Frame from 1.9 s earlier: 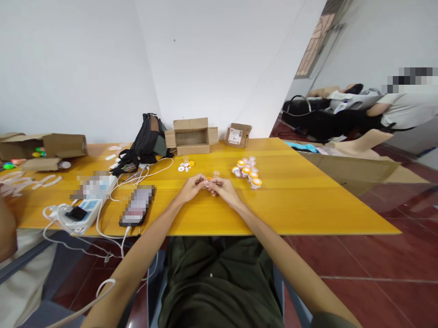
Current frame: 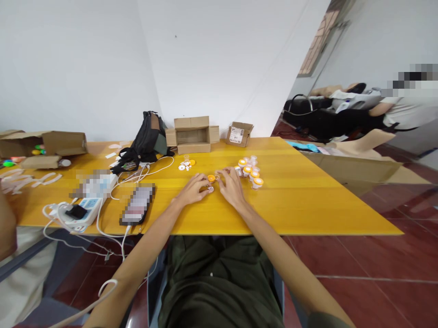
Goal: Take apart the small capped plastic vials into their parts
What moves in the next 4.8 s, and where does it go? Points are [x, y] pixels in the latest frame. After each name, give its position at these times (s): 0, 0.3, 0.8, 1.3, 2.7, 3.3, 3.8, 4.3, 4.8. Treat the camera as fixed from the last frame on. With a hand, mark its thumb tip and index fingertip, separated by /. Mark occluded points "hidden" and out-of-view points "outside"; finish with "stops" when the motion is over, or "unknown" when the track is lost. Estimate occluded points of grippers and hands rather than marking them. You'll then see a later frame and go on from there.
small white plastic insert: [210, 189] [209, 187] [207, 186] [207, 186] [206, 182] [208, 182] [207, 182] [208, 181] [209, 177]
left hand: [211, 191]/[213, 191] [210, 189]/[211, 190] [207, 186]/[209, 188] [205, 183]/[207, 183] [207, 186]/[210, 181] [203, 183]/[204, 183] [203, 185]/[204, 183] [208, 183]/[209, 180] [208, 180]/[210, 177]
right hand: [218, 178]/[213, 174] [213, 182]/[208, 175] [211, 185]/[210, 184] [206, 186]/[210, 186] [215, 187]/[211, 180] [215, 188]/[210, 181] [214, 187]/[209, 181] [214, 186]/[209, 180] [216, 186]/[211, 177]

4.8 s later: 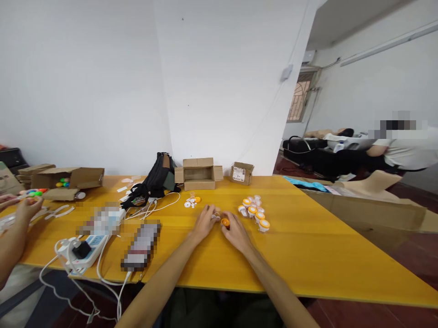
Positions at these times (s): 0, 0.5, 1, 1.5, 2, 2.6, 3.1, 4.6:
left hand: [215, 219]/[217, 216] [212, 221]/[213, 214] [219, 231]/[218, 226] [218, 232]/[219, 228] [220, 231]/[219, 230] [221, 232]/[218, 229] [219, 232]/[217, 229] [217, 230]/[220, 225]
right hand: [224, 226]/[218, 216] [220, 226]/[218, 218] [212, 228]/[215, 223] [212, 228]/[212, 224] [213, 226]/[214, 226] [215, 228]/[211, 224] [217, 224]/[214, 220] [218, 224]/[214, 228]

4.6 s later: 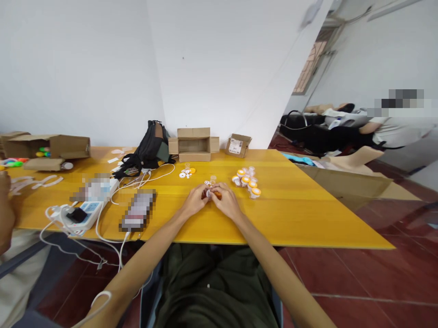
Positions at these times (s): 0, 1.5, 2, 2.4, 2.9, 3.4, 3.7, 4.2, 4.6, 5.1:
left hand: [209, 197]/[213, 193] [207, 195]/[204, 188] [211, 199]/[208, 192] [213, 194]/[208, 192] [206, 189]/[203, 189] [206, 188]/[203, 188] [211, 189]/[206, 189] [210, 188]/[208, 187] [211, 190]/[209, 189] [209, 190]/[205, 188]

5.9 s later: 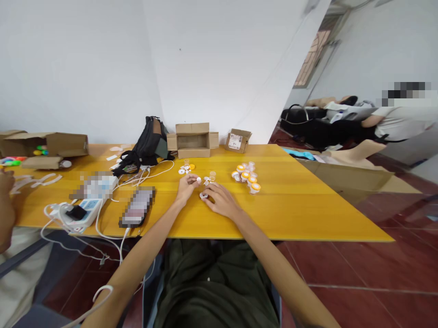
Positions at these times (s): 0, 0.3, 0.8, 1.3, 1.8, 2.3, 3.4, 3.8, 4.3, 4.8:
small white plastic plug: [198, 179] [202, 181] [208, 186] [209, 185] [209, 186] [209, 188] [211, 190] [211, 191] [211, 171] [211, 171]
left hand: [203, 182]/[197, 180] [206, 184]/[201, 181] [211, 188]/[209, 186] [211, 188]/[209, 186] [213, 188]/[209, 188] [210, 189]/[207, 190] [203, 187]/[205, 190] [203, 189]/[206, 190] [203, 189]/[206, 189] [207, 187]/[208, 181]
right hand: [202, 198]/[201, 198] [205, 192]/[203, 189] [208, 189]/[205, 186] [211, 187]/[205, 186] [210, 188]/[204, 188] [209, 190]/[204, 190] [212, 191]/[205, 191] [211, 193]/[204, 191] [219, 186]/[212, 184] [222, 182]/[215, 182]

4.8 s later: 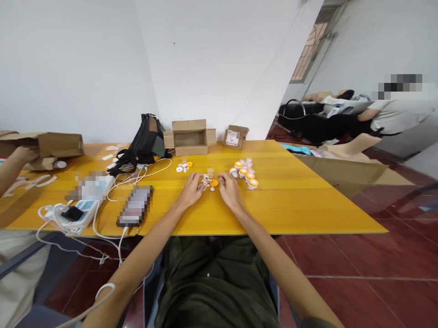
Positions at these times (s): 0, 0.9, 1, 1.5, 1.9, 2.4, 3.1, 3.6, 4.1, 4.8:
orange plastic cap: [214, 183] hidden hidden hidden hidden [208, 162] stops
clear plastic vial body: [210, 171] [210, 166] [210, 164] hidden hidden hidden [206, 157] stops
left hand: [205, 184]/[206, 178] [216, 175]/[217, 174] [215, 172]/[216, 171] [212, 164]/[213, 164] [213, 161]/[213, 159] [198, 153]/[202, 152] [201, 167]/[204, 163] [202, 169]/[205, 168] [200, 174]/[204, 169] [200, 173]/[203, 171]
right hand: [220, 179]/[213, 179] [223, 173]/[220, 177] [223, 173]/[220, 177] [222, 174]/[218, 179] [217, 177]/[211, 180] [200, 183]/[199, 178] [202, 186]/[203, 178] [209, 198]/[210, 191] [221, 190]/[225, 177] [225, 184]/[226, 177]

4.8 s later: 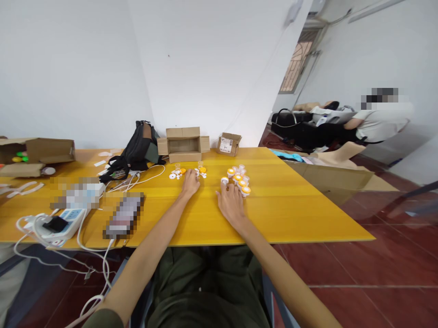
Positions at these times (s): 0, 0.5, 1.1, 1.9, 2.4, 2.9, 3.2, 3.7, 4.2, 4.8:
vial with orange and white cap: [224, 181] [223, 182] [222, 183] [220, 183] [220, 184] [215, 190] [213, 191] [205, 191] stops
left hand: [195, 180]/[197, 178] [196, 180]/[199, 177] [196, 179]/[197, 176] [196, 171]/[198, 165] [192, 178]/[195, 168] [193, 186]/[200, 178] [197, 186]/[202, 177] [208, 197]/[209, 191] stops
right hand: [218, 192]/[220, 184] [217, 192]/[219, 189] [219, 193]/[218, 189] [216, 193]/[216, 189] [217, 193]/[216, 189] [217, 192]/[214, 189] [215, 192]/[212, 189] [209, 186]/[210, 189] [207, 184]/[206, 188] [205, 187]/[204, 187]

